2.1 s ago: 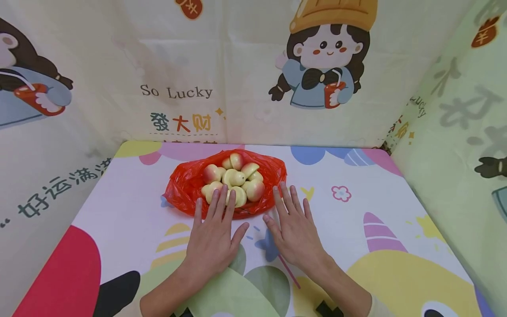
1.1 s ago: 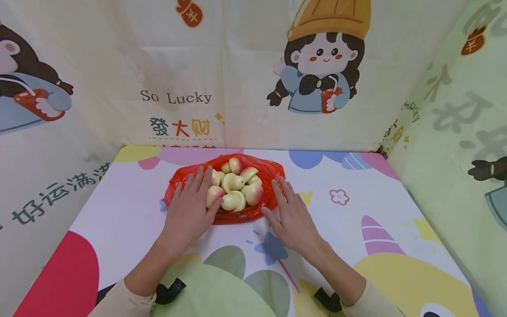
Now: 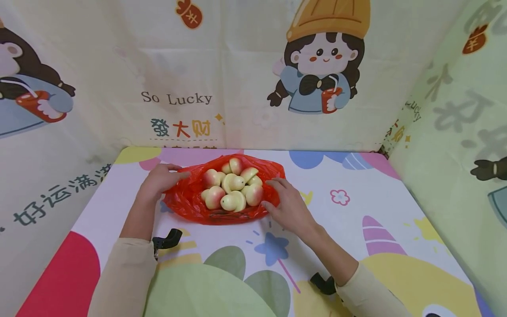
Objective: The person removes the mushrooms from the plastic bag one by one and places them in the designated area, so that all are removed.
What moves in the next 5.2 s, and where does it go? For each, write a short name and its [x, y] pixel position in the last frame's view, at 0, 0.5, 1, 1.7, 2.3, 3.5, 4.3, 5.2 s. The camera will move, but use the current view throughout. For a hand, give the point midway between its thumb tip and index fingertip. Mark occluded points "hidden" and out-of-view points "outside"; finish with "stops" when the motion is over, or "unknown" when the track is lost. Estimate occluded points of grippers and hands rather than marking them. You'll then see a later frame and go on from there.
right hand: [264, 195] [262, 193] [261, 191] [261, 187] [257, 182] [248, 194] [249, 195] [254, 189]

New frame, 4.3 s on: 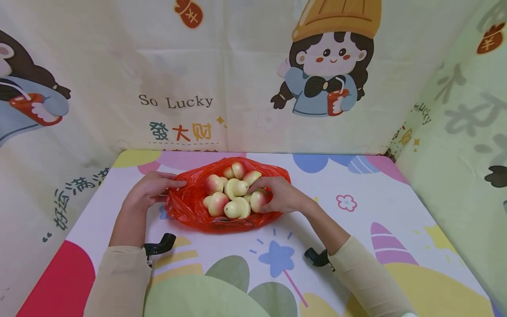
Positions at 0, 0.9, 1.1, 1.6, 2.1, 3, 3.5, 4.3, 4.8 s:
cream and pink toy mushroom: [257, 201] [260, 195] [262, 193] [270, 184] [282, 175] [301, 166] [304, 173] stops
right hand: [253, 202] [258, 196] [261, 194] [269, 185] [282, 176] [301, 166] [303, 172] stops

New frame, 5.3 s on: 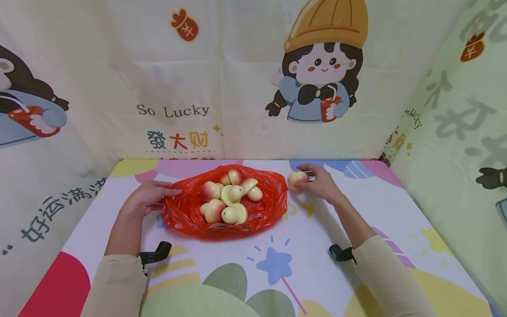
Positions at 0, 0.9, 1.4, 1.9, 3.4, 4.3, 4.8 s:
right hand: [296, 177] [275, 174] [253, 184] [247, 186] [243, 190] [245, 186] [245, 185]

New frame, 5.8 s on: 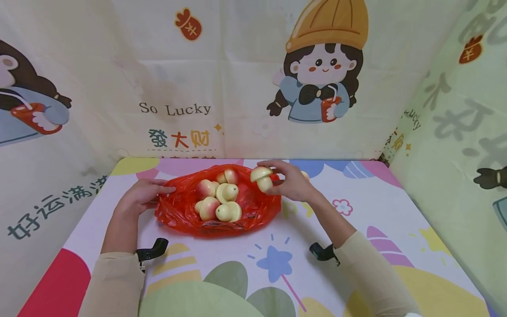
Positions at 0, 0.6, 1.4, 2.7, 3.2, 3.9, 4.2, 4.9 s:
cream and pink toy mushroom: [262, 178] [277, 173] [298, 168] [318, 170] [318, 174] stops
right hand: [261, 179] [275, 174] [297, 169] [319, 170] stops

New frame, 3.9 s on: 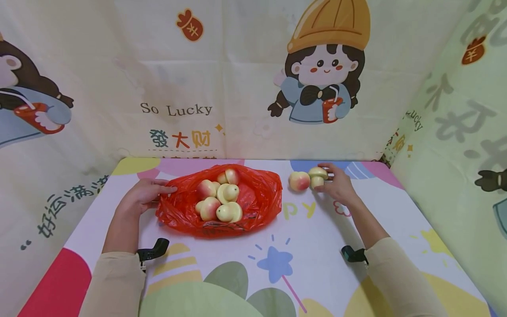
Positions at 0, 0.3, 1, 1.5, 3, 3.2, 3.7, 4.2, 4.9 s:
right hand: [318, 177] [318, 177] [320, 174] [314, 167] [255, 185] [247, 191] [238, 204] [231, 210] [225, 218]

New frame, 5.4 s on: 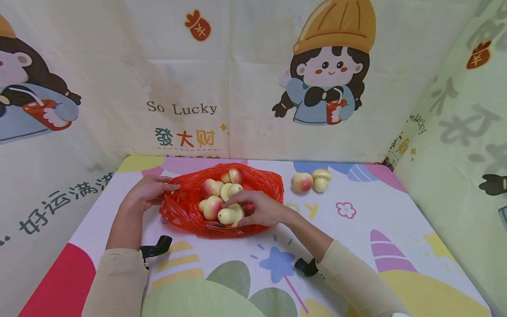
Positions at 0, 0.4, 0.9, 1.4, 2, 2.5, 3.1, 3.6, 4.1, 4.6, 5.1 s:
cream and pink toy mushroom: [231, 215] [232, 213] [236, 209] [248, 203] [263, 202] [277, 202] [292, 202] [300, 201] [302, 200] [301, 200] [298, 202]
right hand: [229, 218] [230, 215] [234, 212] [247, 205] [263, 204] [277, 204] [292, 204] [300, 201] stops

